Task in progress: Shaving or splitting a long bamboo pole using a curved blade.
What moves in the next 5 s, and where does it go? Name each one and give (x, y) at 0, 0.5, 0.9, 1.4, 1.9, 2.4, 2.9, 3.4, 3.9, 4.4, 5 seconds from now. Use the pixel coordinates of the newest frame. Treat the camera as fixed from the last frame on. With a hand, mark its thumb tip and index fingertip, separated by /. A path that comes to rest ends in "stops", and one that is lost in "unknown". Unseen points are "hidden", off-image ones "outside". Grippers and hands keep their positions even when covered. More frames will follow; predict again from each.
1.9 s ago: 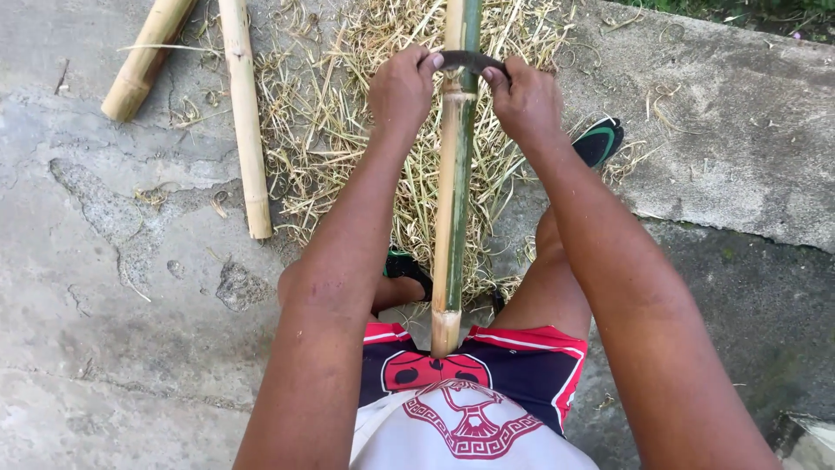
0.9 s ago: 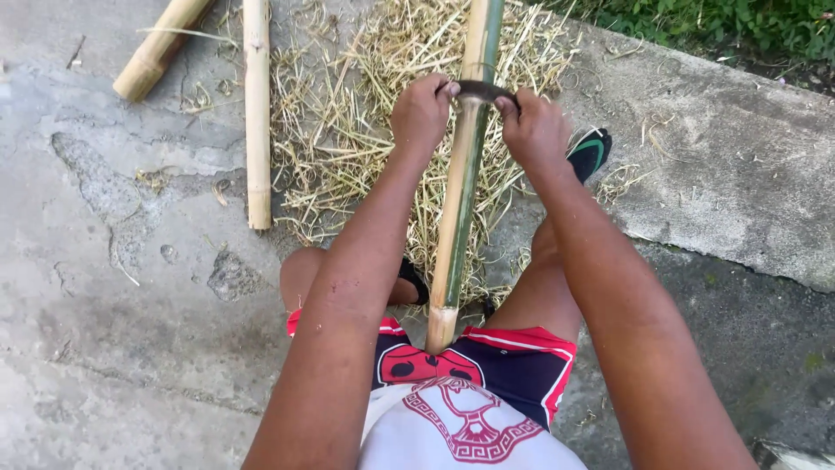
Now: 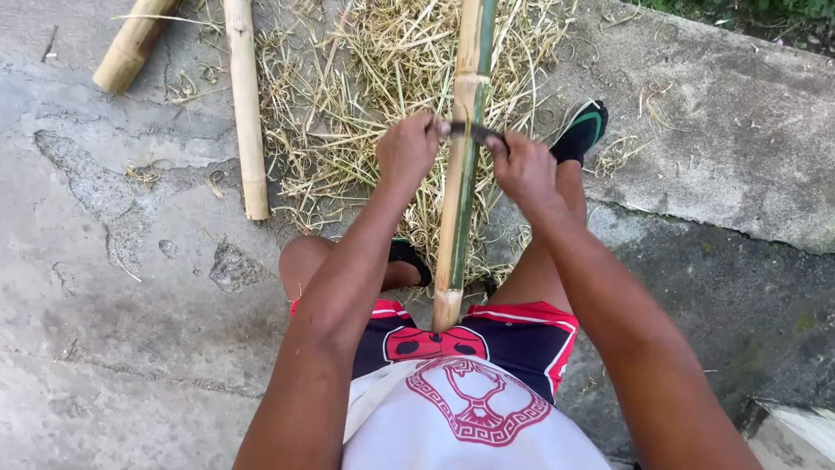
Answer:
curved metal blade: (472, 131) (446, 289) (468, 126) (481, 60) (473, 119) (475, 137) (454, 281) (464, 102) (448, 199) (447, 279) (456, 233)
left hand: (441, 125)/(433, 140) (417, 290)/(414, 294) (442, 122)/(438, 128) (452, 54)/(445, 64) (445, 114)/(440, 125) (446, 131)/(440, 141) (430, 286)/(426, 289) (434, 102)/(434, 108) (425, 198)/(422, 202) (422, 284)/(419, 284) (434, 231)/(426, 241)
right hand: (492, 139)/(503, 156) (464, 292)/(476, 293) (489, 137)/(496, 148) (499, 71)/(507, 90) (491, 129)/(504, 140) (493, 145)/(505, 163) (472, 285)/(487, 286) (485, 110)/(497, 122) (468, 205)/(482, 210) (467, 282)/(474, 278) (474, 240)/(481, 240)

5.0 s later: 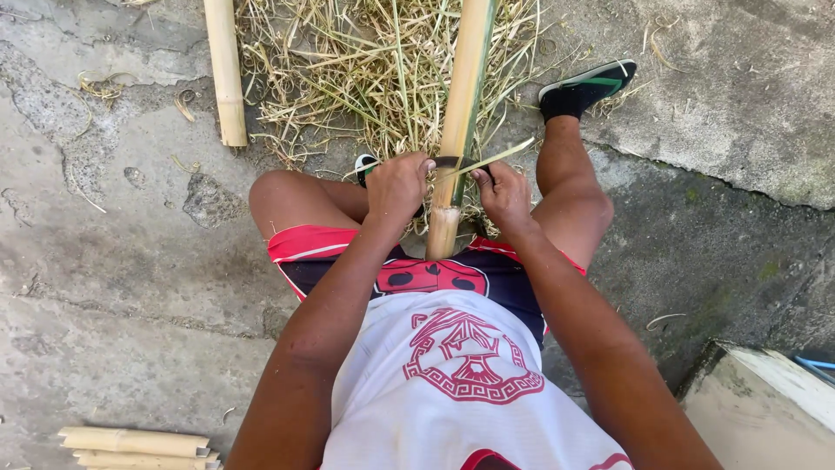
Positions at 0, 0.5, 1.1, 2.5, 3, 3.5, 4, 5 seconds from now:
curved metal blade: (455, 163) (448, 233) (450, 195) (481, 18) (481, 39) (481, 57) (454, 226) outside
long green partly shaved bamboo pole: (459, 127) (459, 127) (459, 127) (459, 127) (459, 127) (459, 127) (459, 127) (477, 72)
left hand: (433, 158)/(424, 171) (422, 230)/(420, 236) (428, 199)/(421, 205) (453, 12)/(442, 25) (452, 27)/(440, 41) (448, 34)/(440, 55) (434, 235)/(429, 239) (495, 116)/(471, 75)
right hand: (474, 171)/(481, 172) (470, 231)/(474, 227) (472, 199)/(483, 200) (501, 27)/(508, 45) (500, 47)/(506, 68) (504, 71)/(504, 97) (476, 224)/(486, 224) (608, 36)/(584, 54)

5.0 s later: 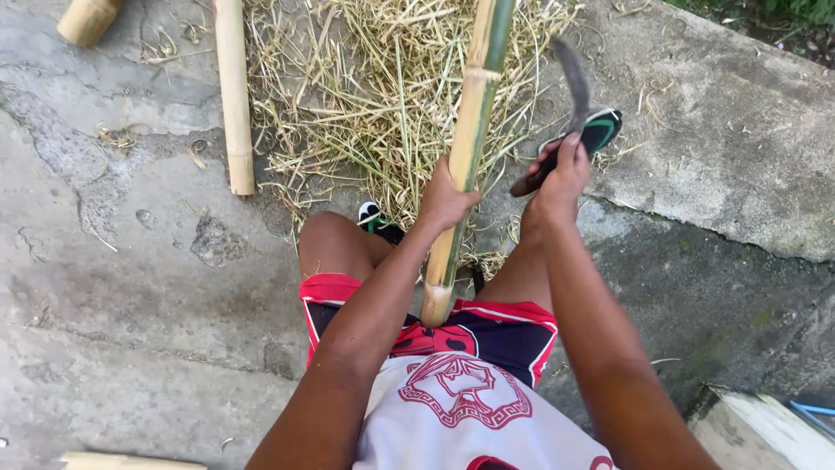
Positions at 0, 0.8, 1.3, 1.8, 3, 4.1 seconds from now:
curved metal blade: (578, 102) (491, 33) (494, 35) (495, 35) (488, 70) (467, 141)
long green partly shaved bamboo pole: (463, 159) (480, 146) stops
left hand: (479, 198)/(458, 161) (459, 65)/(446, 44) (465, 30)/(467, 39) (468, 32)/(465, 43) (455, 68)/(453, 85) (437, 139)/(436, 149)
right hand: (576, 135)/(557, 148) (523, 47)/(535, 68) (515, 38)/(530, 63) (511, 42)/(532, 61) (504, 77)/(518, 93) (482, 144)/(503, 160)

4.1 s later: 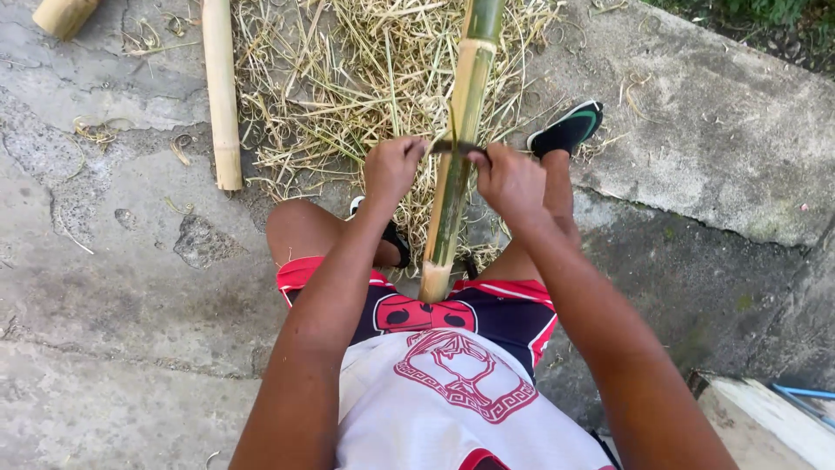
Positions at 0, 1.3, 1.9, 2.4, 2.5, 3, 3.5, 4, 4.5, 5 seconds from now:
curved metal blade: (455, 148) (441, 188) (435, 278) (436, 274) (443, 243) (436, 260) (442, 264) (439, 252) (435, 293) (436, 289)
left hand: (424, 144)/(423, 155) (413, 184)/(411, 194) (412, 274)/(410, 271) (412, 270)/(410, 268) (414, 237)/(414, 238) (410, 259)/(404, 261) (420, 254)/(414, 261) (410, 246)/(415, 247) (413, 290)/(409, 290) (414, 282)/(410, 286)
right hand: (471, 151)/(491, 168) (452, 194)/(474, 205) (451, 279)/(467, 282) (453, 284)/(467, 289) (459, 251)/(474, 257) (451, 266)/(466, 272) (461, 271)/(475, 275) (456, 261)/(472, 263) (458, 288)/(471, 293) (454, 293)/(470, 297)

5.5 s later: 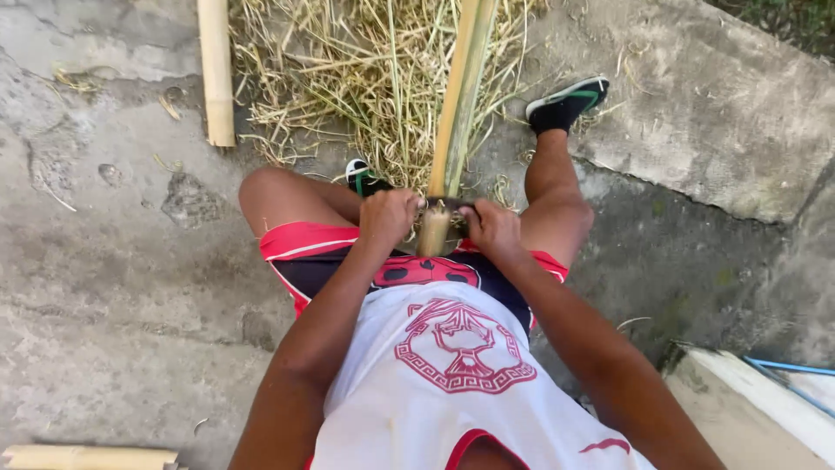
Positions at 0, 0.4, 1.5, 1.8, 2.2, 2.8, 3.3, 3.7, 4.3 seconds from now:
curved metal blade: (445, 204) (446, 209) (481, 25) outside (473, 38) outside (457, 130) (443, 212) outside
left hand: (422, 198)/(413, 206) (419, 202)/(417, 203) (452, 19)/(445, 29) outside (434, 30)/(433, 48) outside (429, 125)/(426, 129) (417, 216)/(412, 218) outside
right hand: (462, 209)/(475, 214) (464, 213)/(476, 217) (502, 34)/(513, 49) outside (496, 41)/(511, 59) outside/(523, 15) (473, 140)/(491, 151) (459, 216)/(472, 220) outside

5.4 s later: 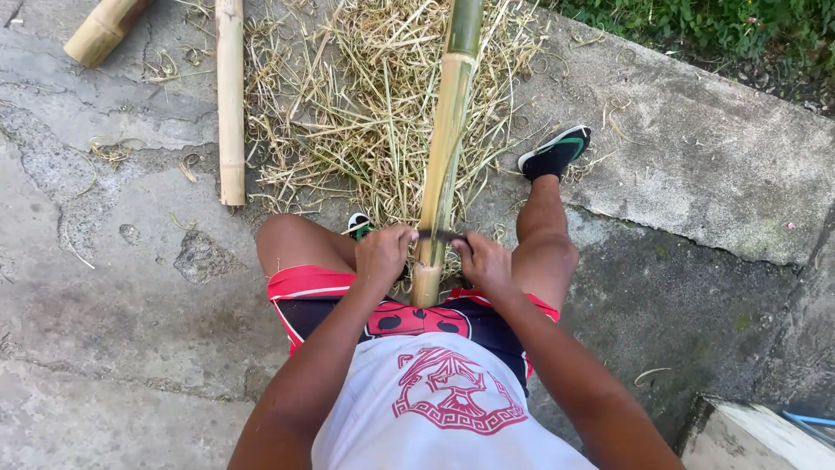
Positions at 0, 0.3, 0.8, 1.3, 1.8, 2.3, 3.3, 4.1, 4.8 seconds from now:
curved metal blade: (440, 235) (432, 257) (460, 54) (461, 64) (448, 169) (430, 283) (464, 45) (435, 229) (451, 102)
left hand: (413, 231)/(413, 234) (409, 259)/(406, 263) (434, 46)/(430, 58) (433, 51)/(426, 65) (421, 161)/(418, 172) (406, 287)/(404, 291) (444, 32)/(432, 42) (416, 227)/(414, 228) (430, 92)/(421, 105)
right hand: (455, 243)/(469, 249) (453, 259)/(464, 262) (480, 61)/(488, 80) (479, 72)/(484, 92) (464, 175)/(478, 187) (448, 282)/(462, 285) (479, 60)/(479, 79) (451, 234)/(462, 241) (464, 114)/(466, 129)

